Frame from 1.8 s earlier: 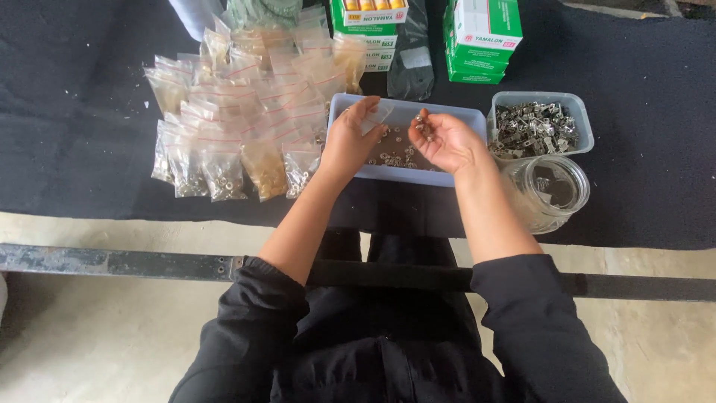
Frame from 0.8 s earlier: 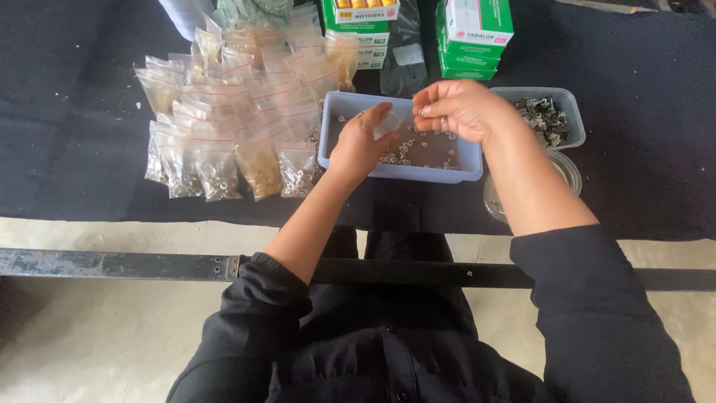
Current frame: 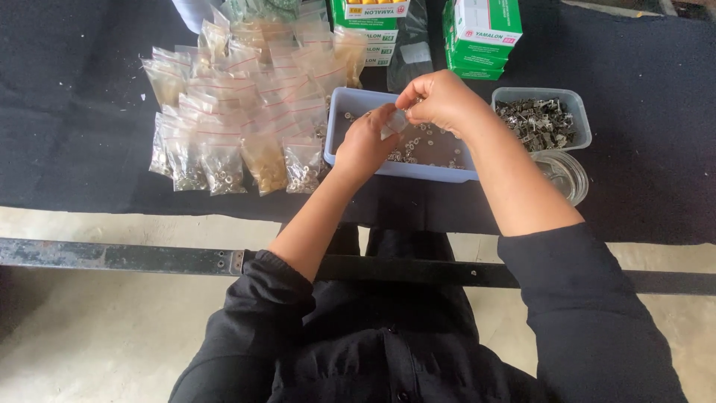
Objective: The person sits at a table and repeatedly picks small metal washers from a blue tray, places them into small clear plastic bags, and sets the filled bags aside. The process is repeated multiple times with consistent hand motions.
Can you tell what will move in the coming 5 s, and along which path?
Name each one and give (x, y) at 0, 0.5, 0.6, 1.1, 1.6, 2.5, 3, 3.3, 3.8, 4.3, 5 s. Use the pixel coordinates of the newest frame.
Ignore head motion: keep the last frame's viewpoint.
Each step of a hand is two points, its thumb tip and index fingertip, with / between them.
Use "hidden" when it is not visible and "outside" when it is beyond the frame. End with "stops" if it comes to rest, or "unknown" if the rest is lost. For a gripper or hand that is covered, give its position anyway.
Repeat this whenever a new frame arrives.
small clear zip bag: (394, 124) (393, 123) (393, 123) (392, 123) (394, 120) (388, 110) (392, 123) (391, 123) stops
pinch of small metal washers: hidden hidden hidden hidden hidden (409, 151) (422, 112) (405, 113) (400, 105) hidden hidden
left hand: (394, 137)/(395, 108) (397, 136)/(393, 106) (397, 136)/(393, 106) (397, 135)/(392, 105) (396, 134)/(392, 102) (393, 125)/(382, 96) (397, 134)/(391, 105) (396, 135)/(391, 104) (396, 136)/(391, 104) (396, 135)/(391, 103) (364, 99)/(379, 73)
right hand: (411, 114)/(400, 109) (413, 114)/(398, 108) (412, 114)/(397, 109) (406, 110)/(390, 109) (409, 100)/(390, 104) (415, 160)/(408, 160) (421, 104)/(423, 98) (406, 103)/(407, 97) (405, 105)/(402, 101) (409, 109)/(397, 103) (416, 132)/(404, 122)

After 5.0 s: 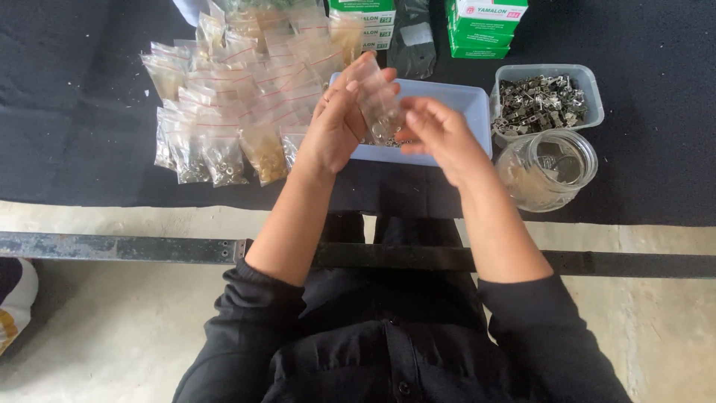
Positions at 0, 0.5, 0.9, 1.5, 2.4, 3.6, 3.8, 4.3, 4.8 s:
small clear zip bag: (378, 103) (382, 135) (395, 160) (366, 200) (373, 34) (358, 50) stops
left hand: (353, 84)/(369, 56) (375, 112)/(393, 104) (401, 141)/(413, 130) (373, 216)/(375, 207) (348, 237)/(348, 211) (345, 231)/(347, 208) stops
right hand: (410, 116)/(400, 107) (395, 167)/(399, 170) (406, 158)/(408, 151) (368, 192)/(372, 183) (388, 28)/(377, 24) (571, 107)/(564, 84) (612, 137)/(601, 122) (523, 182)/(523, 176) (556, 156)/(550, 162)

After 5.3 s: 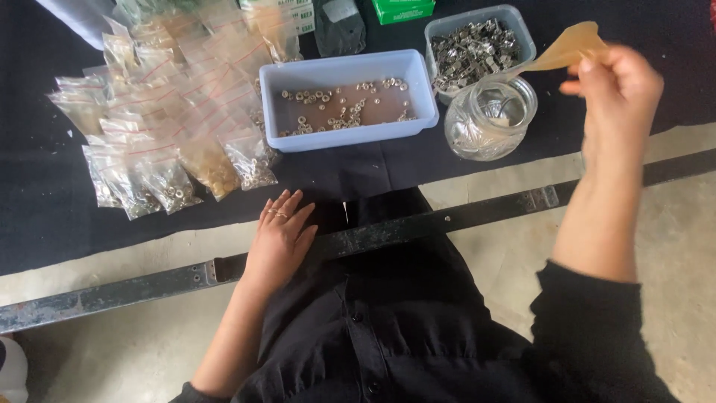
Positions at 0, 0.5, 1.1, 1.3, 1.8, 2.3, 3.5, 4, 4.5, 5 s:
small amber-tinted zip bag: (565, 49) (362, 183) (338, 195) (341, 202) (348, 221) (346, 236) (327, 239) stops
left hand: (313, 227)/(312, 206) (342, 190)/(366, 200) (323, 200)/(334, 178) (347, 206)/(344, 195) (358, 220)/(354, 205) (340, 234)/(361, 218) (326, 236)/(349, 214) (329, 236)/(349, 214) stops
right hand: (582, 65)/(581, 62) (392, 199)/(392, 191) (368, 205)/(365, 187) (390, 199)/(386, 185) (359, 224)/(349, 217) (354, 242)/(349, 243) (388, 75)/(383, 77) (366, 95)/(362, 98) (309, 101)/(316, 120) (268, 83)/(276, 128)

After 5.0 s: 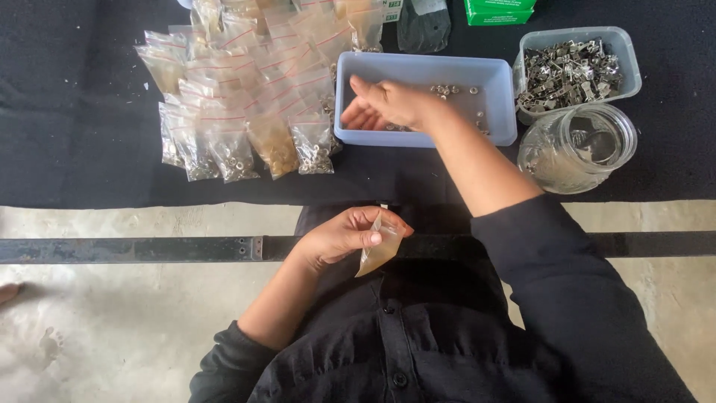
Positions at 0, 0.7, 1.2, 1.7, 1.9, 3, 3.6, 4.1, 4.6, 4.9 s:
small amber-tinted zip bag: (379, 246) (379, 248) (378, 247) (378, 247) (378, 249) (376, 248) (378, 245) (372, 247) (379, 244) (369, 199)
left hand: (387, 238)/(403, 221) (381, 240)/(402, 234) (387, 239)/(403, 225) (385, 238)/(403, 224) (385, 238)/(402, 225) (385, 237)/(401, 223) (380, 240)/(398, 220) (379, 237)/(402, 218) (378, 243)/(400, 209) (359, 186)/(377, 150)
right hand: (355, 74)/(346, 120) (376, 71)/(367, 109) (429, 83)/(430, 122) (446, 87)/(458, 126) (438, 107)/(461, 138) (407, 80)/(405, 131) (361, 116)/(355, 110) (383, 102)/(375, 107) (424, 130)/(398, 105) (417, 121)/(401, 112)

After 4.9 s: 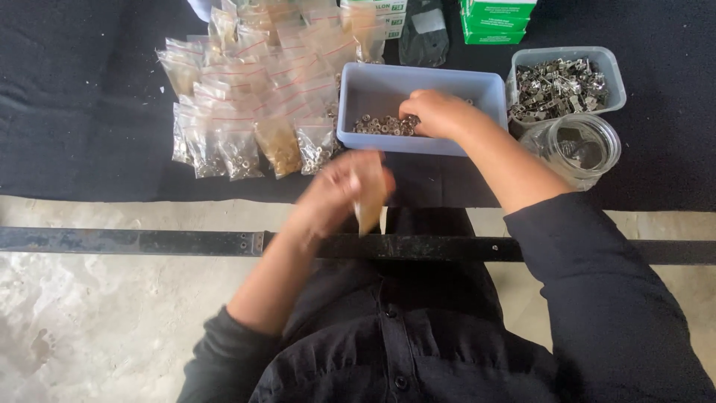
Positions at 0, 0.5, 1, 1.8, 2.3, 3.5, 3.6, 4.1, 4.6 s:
small amber-tinted zip bag: (369, 196) (396, 88) (407, 97) (410, 95) (410, 95) (401, 86) (394, 78) (383, 74) (393, 81)
handful of small metal washers: (411, 121) (422, 111) (438, 99) (427, 80) (425, 81) hidden hidden hidden hidden
left hand: (361, 182)/(378, 152) (409, 101)/(400, 74) (410, 118)/(406, 82) (408, 112)/(407, 86) (402, 111)/(404, 93) (411, 99)/(399, 69) (402, 89)/(391, 62) (391, 80)/(376, 56) (401, 90)/(390, 64)
right hand: (418, 129)/(402, 121) (422, 116)/(417, 108) (439, 89)/(437, 79) (426, 94)/(412, 83) (436, 86)/(406, 84) (436, 121)/(431, 118) (421, 122)/(414, 118) (421, 133)/(417, 127) (431, 138)/(424, 140)

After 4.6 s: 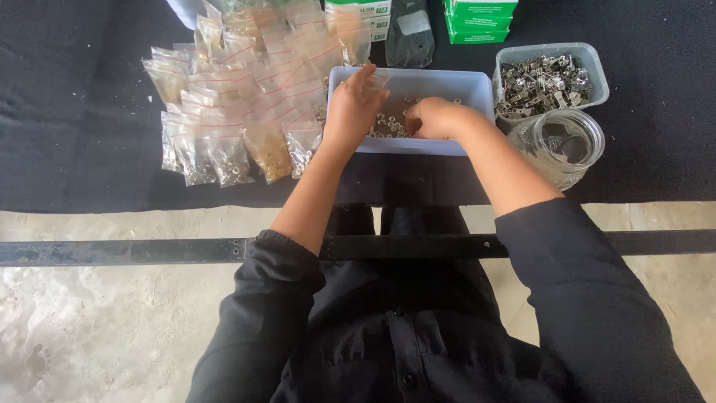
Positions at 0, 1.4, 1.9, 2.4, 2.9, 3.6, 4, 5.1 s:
small amber-tinted zip bag: (376, 83) (390, 95) (389, 95) (387, 95) (389, 94) (382, 91) (378, 87) (387, 95)
handful of small metal washers: (409, 125) (422, 100) (402, 78) (399, 77) hidden hidden hidden hidden
pinch of small metal washers: hidden hidden hidden hidden hidden hidden (401, 127) (394, 85)
left hand: (385, 92)/(373, 67) (394, 112)/(386, 82) (393, 112)/(386, 84) (393, 111)/(388, 83) (392, 111)/(389, 86) (388, 104)/(381, 78) (387, 96)/(380, 76) (394, 110)/(391, 81)
right hand: (417, 138)/(411, 140) (419, 97)/(414, 86) (403, 93)/(390, 85) (403, 92)/(386, 84) (402, 89)/(382, 85) (407, 137)/(394, 119) (409, 138)/(399, 141) (395, 82)/(390, 77)

